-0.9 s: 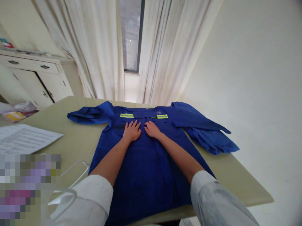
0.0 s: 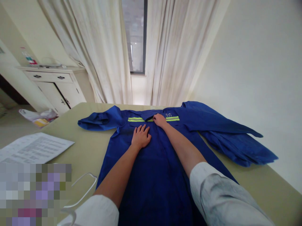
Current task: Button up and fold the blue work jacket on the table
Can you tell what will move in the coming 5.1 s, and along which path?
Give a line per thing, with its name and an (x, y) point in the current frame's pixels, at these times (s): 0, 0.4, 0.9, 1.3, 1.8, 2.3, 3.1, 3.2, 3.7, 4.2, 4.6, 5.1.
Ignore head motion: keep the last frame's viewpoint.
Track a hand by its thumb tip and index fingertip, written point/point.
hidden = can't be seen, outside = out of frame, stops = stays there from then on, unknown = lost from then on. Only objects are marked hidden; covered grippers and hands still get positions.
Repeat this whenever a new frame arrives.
blue work jacket with reflective stripes: (152, 152) (152, 152) (151, 153) (152, 153) (153, 153) (152, 153) (155, 153) (156, 154) (156, 151) (160, 151) (161, 151) (159, 142)
left hand: (149, 134)/(149, 127) (149, 134)/(149, 127) (149, 134)/(149, 127) (149, 134)/(149, 127) (149, 134)/(149, 127) (149, 134)/(149, 127) (153, 135)/(152, 128) (153, 135)/(152, 128) (158, 134)/(159, 128) (158, 129)/(157, 124) (165, 150)/(163, 141) (162, 149)/(163, 144)
right hand: (153, 119)/(153, 119) (154, 120)/(154, 119) (154, 119)/(154, 119) (156, 119)/(156, 120) (155, 119)/(155, 119) (155, 119)/(155, 119) (160, 135)/(159, 135) (159, 134)/(159, 134) (163, 146)/(160, 144) outside outside/(170, 205) (165, 183)/(165, 174)

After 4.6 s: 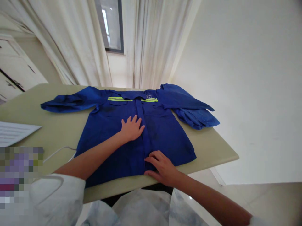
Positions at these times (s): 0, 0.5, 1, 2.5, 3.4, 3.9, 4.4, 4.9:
blue work jacket with reflective stripes: (139, 126) (137, 118) (136, 118) (138, 118) (138, 118) (138, 123) (138, 133) (136, 129)
left hand: (142, 125)/(141, 118) (139, 123)/(140, 120) (133, 143)/(140, 140) (133, 144)/(139, 142) (135, 142)/(137, 141) (143, 176)/(145, 147) (131, 117)/(132, 115) (122, 89)/(122, 88)
right hand: (144, 172)/(144, 160) (141, 147)/(141, 142) (140, 149)/(141, 140) (140, 146)/(140, 142) (143, 147)/(145, 149) (143, 164)/(143, 158) (146, 114)/(147, 112) (144, 90)/(144, 88)

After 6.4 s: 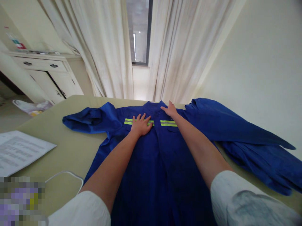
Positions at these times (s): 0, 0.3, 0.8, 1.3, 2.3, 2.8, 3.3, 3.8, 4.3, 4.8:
blue work jacket with reflective stripes: (153, 154) (153, 154) (154, 154) (160, 162) (167, 155) (167, 156) (168, 158) (168, 157) (169, 159) (170, 161)
left hand: (153, 123)/(150, 116) (152, 123)/(153, 114) (150, 124)/(154, 122) (148, 126)/(150, 124) (163, 167)/(161, 167) (162, 223)/(168, 214) (170, 220)/(168, 211) (171, 218)/(167, 212) outside outside
right hand: (161, 107)/(167, 102) (162, 108)/(162, 105) (160, 118)/(159, 113) (162, 223)/(158, 179) (172, 209)/(170, 197) outside/(177, 225) (181, 220)/(176, 216) (178, 220)/(173, 217) (178, 219)/(174, 217) outside/(174, 225)

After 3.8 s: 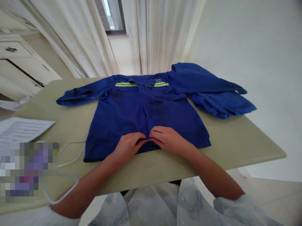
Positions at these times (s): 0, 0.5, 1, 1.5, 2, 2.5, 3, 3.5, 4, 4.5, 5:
left hand: (147, 139)/(146, 139) (147, 142)/(147, 143) (145, 143)/(147, 144) (148, 145)/(149, 146) (149, 153)/(153, 153) (145, 150)/(151, 151) (146, 148)/(151, 149) (149, 142)/(147, 141) (150, 143)/(147, 145) (149, 143)/(145, 148) (150, 152)/(148, 155)
right hand: (151, 139)/(149, 140) (152, 140)/(150, 140) (149, 144)/(147, 141) (151, 144)/(151, 141) (150, 146)/(153, 145) (152, 146)/(154, 142) (152, 143)/(155, 141) (152, 139)/(152, 139) (151, 142)/(151, 142) (150, 141)/(151, 141) (150, 147)/(153, 148)

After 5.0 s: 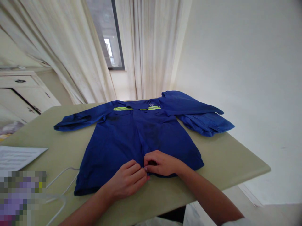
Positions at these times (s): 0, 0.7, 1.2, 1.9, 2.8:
left hand: (146, 176)/(143, 179) (141, 162)/(140, 162) (140, 162)/(140, 161) (138, 173)/(143, 173) (142, 177)/(146, 180)
right hand: (145, 170)/(148, 171) (144, 167)/(144, 162) (145, 160)/(144, 162) (144, 168)/(144, 166) (143, 170)/(150, 171)

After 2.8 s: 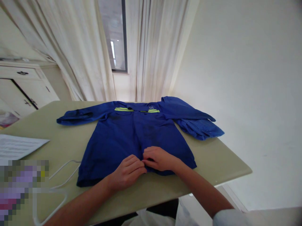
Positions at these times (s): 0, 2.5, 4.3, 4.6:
blue work jacket with reflective stripes: (137, 133) (140, 146) (135, 152) (136, 150)
left hand: (142, 169)/(145, 172) (132, 97)/(132, 95) unknown
right hand: (142, 164)/(148, 165) (145, 109)/(149, 108) (141, 129)/(140, 118) (150, 119)/(153, 114)

